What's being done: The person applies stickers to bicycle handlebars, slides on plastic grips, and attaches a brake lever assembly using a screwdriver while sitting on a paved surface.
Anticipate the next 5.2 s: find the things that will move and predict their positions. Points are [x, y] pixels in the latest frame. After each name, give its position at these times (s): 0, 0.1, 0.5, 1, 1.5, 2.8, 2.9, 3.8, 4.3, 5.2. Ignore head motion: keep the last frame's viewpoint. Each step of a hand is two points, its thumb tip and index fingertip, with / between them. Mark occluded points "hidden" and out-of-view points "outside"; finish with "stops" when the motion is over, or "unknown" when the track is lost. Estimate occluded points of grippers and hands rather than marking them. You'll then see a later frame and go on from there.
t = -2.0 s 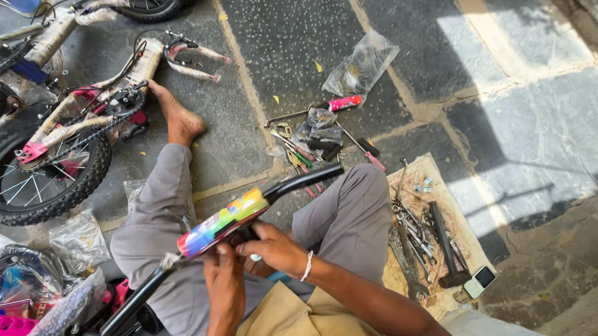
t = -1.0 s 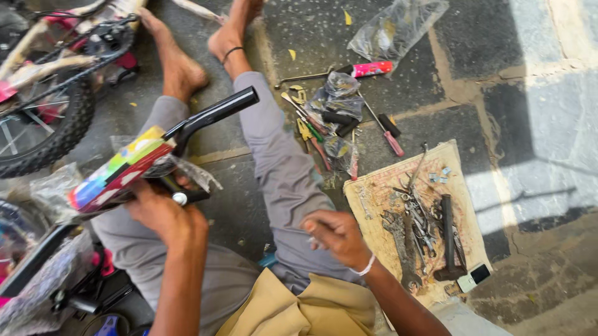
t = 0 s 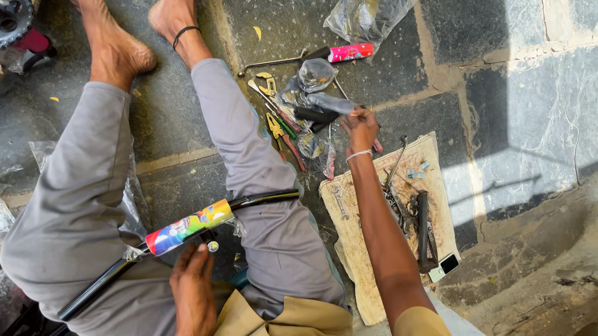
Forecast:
small clear plastic bag: [330, 103] [333, 102] [344, 93] [334, 105] [357, 131] [103, 184] [65, 177] [225, 149] [174, 73] [153, 81]
black brake lever: hidden hidden hidden hidden hidden hidden hidden [292, 213] [325, 192] [296, 210]
black brake lever: hidden hidden hidden hidden hidden hidden hidden [303, 194] [347, 210] [345, 148]
left hand: [201, 251]/[199, 242] [212, 266]/[209, 259] [235, 266]/[237, 262] [212, 293]/[213, 279] [252, 282]/[255, 270] [22, 187]/[54, 177] outside [207, 176]/[207, 181] [204, 104]/[126, 94] [319, 215]/[313, 216]
right hand: [350, 115]/[354, 114] [365, 118]/[370, 117] [356, 118]/[364, 107] [337, 102]/[349, 89] [369, 152]/[374, 156] outside outside [292, 214]/[283, 197] [354, 217]/[344, 192] [367, 130]/[354, 144]

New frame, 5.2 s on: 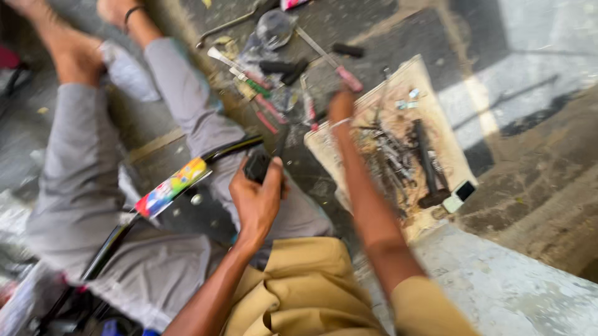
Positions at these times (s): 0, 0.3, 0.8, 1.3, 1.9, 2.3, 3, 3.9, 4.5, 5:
black handlebar with colorful pad: [173, 189] [173, 189] [173, 189] [173, 189] [173, 189] [173, 189] [168, 210] [156, 251] [164, 257] [157, 261]
black brake lever: [260, 163] [250, 173] [248, 178] [248, 178] [178, 208] outside [176, 322] outside outside outside
black brake lever: [329, 108] [346, 117] [319, 109] stops
left hand: [281, 163]/[280, 167] [227, 168]/[261, 175] [221, 172]/[260, 178] [202, 184]/[242, 165] [180, 212]/[206, 199] outside/[1, 329] outside/[154, 330] outside outside outside
right hand: [343, 83]/[337, 102] [366, 87]/[355, 96] [320, 121]/[318, 120] [258, 192]/[261, 175] [218, 244]/[217, 219] [223, 178]/[229, 158] [237, 189]/[255, 181] [247, 226]/[256, 218] [256, 234]/[258, 218] [252, 232]/[254, 216]

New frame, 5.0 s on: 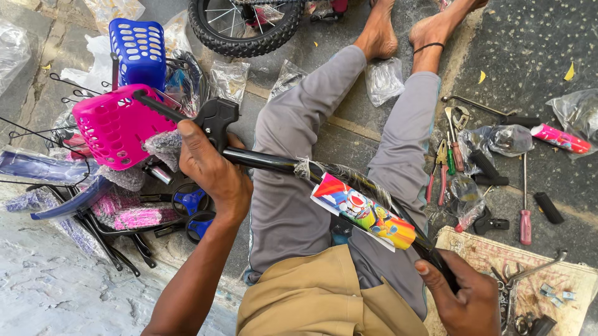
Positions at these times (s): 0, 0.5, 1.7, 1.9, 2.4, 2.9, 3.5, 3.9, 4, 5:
black handlebar with colorful pad: [364, 209] [363, 196] [406, 179] [379, 172] [376, 87] [419, 120] [392, 141] [387, 147] [390, 141] [394, 145]
black brake lever: [213, 119] [226, 89] [368, 40] [351, 26] outside [467, 10] [444, 77] [433, 87] [453, 63] [493, 73]
red-handled pliers: [438, 172] [438, 172] [438, 172] [438, 172] [440, 185] outside outside [560, 60] outside outside
left hand: [178, 124]/[215, 125] [196, 87]/[231, 101] [367, 87]/[370, 86] [401, 153]/[394, 131] [388, 55]/[365, 72] [455, 83]/[450, 70] [432, 109]/[424, 100] [425, 116]/[412, 108] [426, 113]/[412, 108] [437, 118]/[426, 114]
right hand: [419, 263]/[425, 254] [416, 245]/[414, 254] [438, 239]/[417, 239] [433, 217]/[403, 227] [440, 188]/[439, 197] outside outside outside [579, 130]/outside outside

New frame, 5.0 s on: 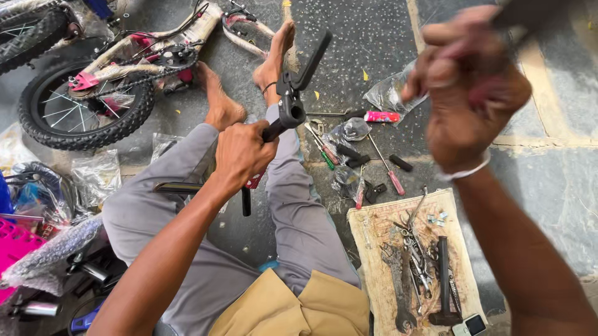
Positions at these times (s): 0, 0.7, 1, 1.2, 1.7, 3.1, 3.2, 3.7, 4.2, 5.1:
black handlebar with colorful pad: [256, 170] [263, 176] [261, 180] [264, 174] [269, 154] [250, 179] [252, 192] [268, 207] [261, 198] [261, 198]
black brake lever: [292, 93] [279, 113] [277, 122] [264, 111] [246, 91] [186, 178] [191, 186] [218, 192] [215, 187] [215, 187]
black brake lever: [375, 191] [375, 191] [375, 191] [375, 191] [375, 191] [375, 191] [375, 191] [375, 191] [389, 181] [398, 172]
red-handled pliers: [491, 42] [331, 108] [309, 137] [381, 99] [395, 80] [359, 240] [342, 253] [342, 240] hidden hidden
left hand: [274, 137]/[266, 137] [276, 143]/[263, 146] [276, 143]/[264, 145] [271, 136]/[260, 147] [259, 121]/[256, 112] [189, 183]/[208, 182] [192, 192]/[212, 191] [220, 218]/[240, 219] [244, 256]/[247, 269] [356, 208]/[357, 190]
right hand: [403, 84]/[397, 69] [346, 135]/[340, 132] [317, 158]/[316, 159] [383, 129]/[373, 114] [379, 113]/[364, 102] [351, 245]/[354, 248] [343, 260]/[340, 257] [338, 248]/[343, 244] [397, 193]/[396, 196] [378, 212]/[362, 203]

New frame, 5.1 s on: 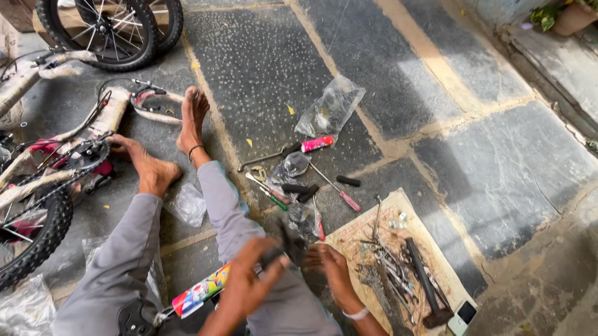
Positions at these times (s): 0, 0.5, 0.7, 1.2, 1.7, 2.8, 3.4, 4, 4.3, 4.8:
black handlebar with colorful pad: [201, 291] [201, 291] [201, 291] [201, 291] [201, 291] [180, 288] [174, 306] [136, 269] [144, 249] [145, 252]
black brake lever: [134, 319] [134, 319] [134, 319] [134, 319] [134, 319] [102, 308] outside [67, 296] [59, 276] [60, 288]
black brake lever: [285, 247] [264, 222] [275, 213] [270, 226] [255, 234] [261, 227] [262, 246] [241, 202] [261, 208] [252, 206]
red-handled pliers: hidden hidden hidden [356, 243] [325, 269] [298, 283] [334, 279] [388, 247] [290, 249] [283, 266]
left hand: [285, 268]/[280, 249] [265, 229]/[260, 223] [277, 216]/[273, 207] [283, 223]/[279, 220] [282, 229]/[280, 225] [284, 227]/[276, 230] [197, 324]/[180, 325] [161, 265]/[168, 266] [163, 255]/[172, 261] [162, 258]/[172, 261]
right hand: [312, 257]/[297, 252] [334, 262]/[319, 250] [336, 282]/[321, 267] [375, 276]/[362, 261] [331, 293]/[327, 263] [293, 314]/[298, 285] [332, 282]/[330, 271] [369, 245]/[374, 226] [296, 257]/[298, 238] [285, 272]/[288, 269]

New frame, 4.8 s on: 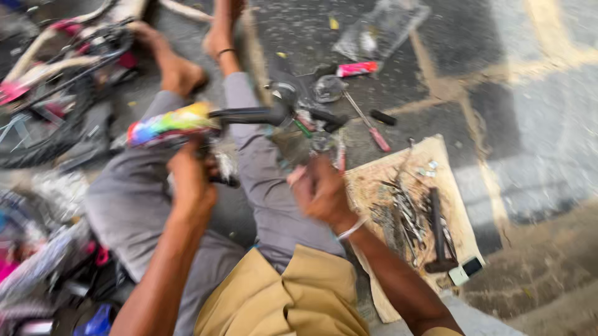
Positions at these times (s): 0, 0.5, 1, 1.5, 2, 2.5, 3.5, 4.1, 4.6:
black handlebar with colorful pad: [173, 126] [177, 125] [174, 125] [188, 123] [185, 145] [183, 182] [206, 187] [226, 184] [229, 183]
black brake lever: [92, 138] [113, 130] [101, 132] [118, 125] [74, 147] [54, 181] [84, 156] [114, 183] [132, 184]
black brake lever: [288, 101] [287, 85] [284, 79] [303, 95] [309, 116] [305, 163] [292, 185] [280, 173] [280, 171]
red-handled pliers: [306, 173] [537, 242] [498, 176] [376, 180] [334, 219] hidden hidden hidden hidden
left hand: [189, 136]/[198, 142] [203, 128]/[210, 136] [200, 129]/[207, 139] [209, 132]/[215, 140] [198, 146]/[203, 147] [196, 172]/[196, 172] [219, 179]/[220, 183] [221, 188]/[218, 180] [225, 187]/[219, 181]
right hand: [306, 179]/[310, 176] [345, 148]/[359, 138] [415, 154]/[417, 163] [368, 177]/[381, 162] [325, 213]/[334, 207] [298, 199]/[274, 141] [289, 220]/[272, 181] [283, 185]/[277, 130] [279, 181]/[269, 125]

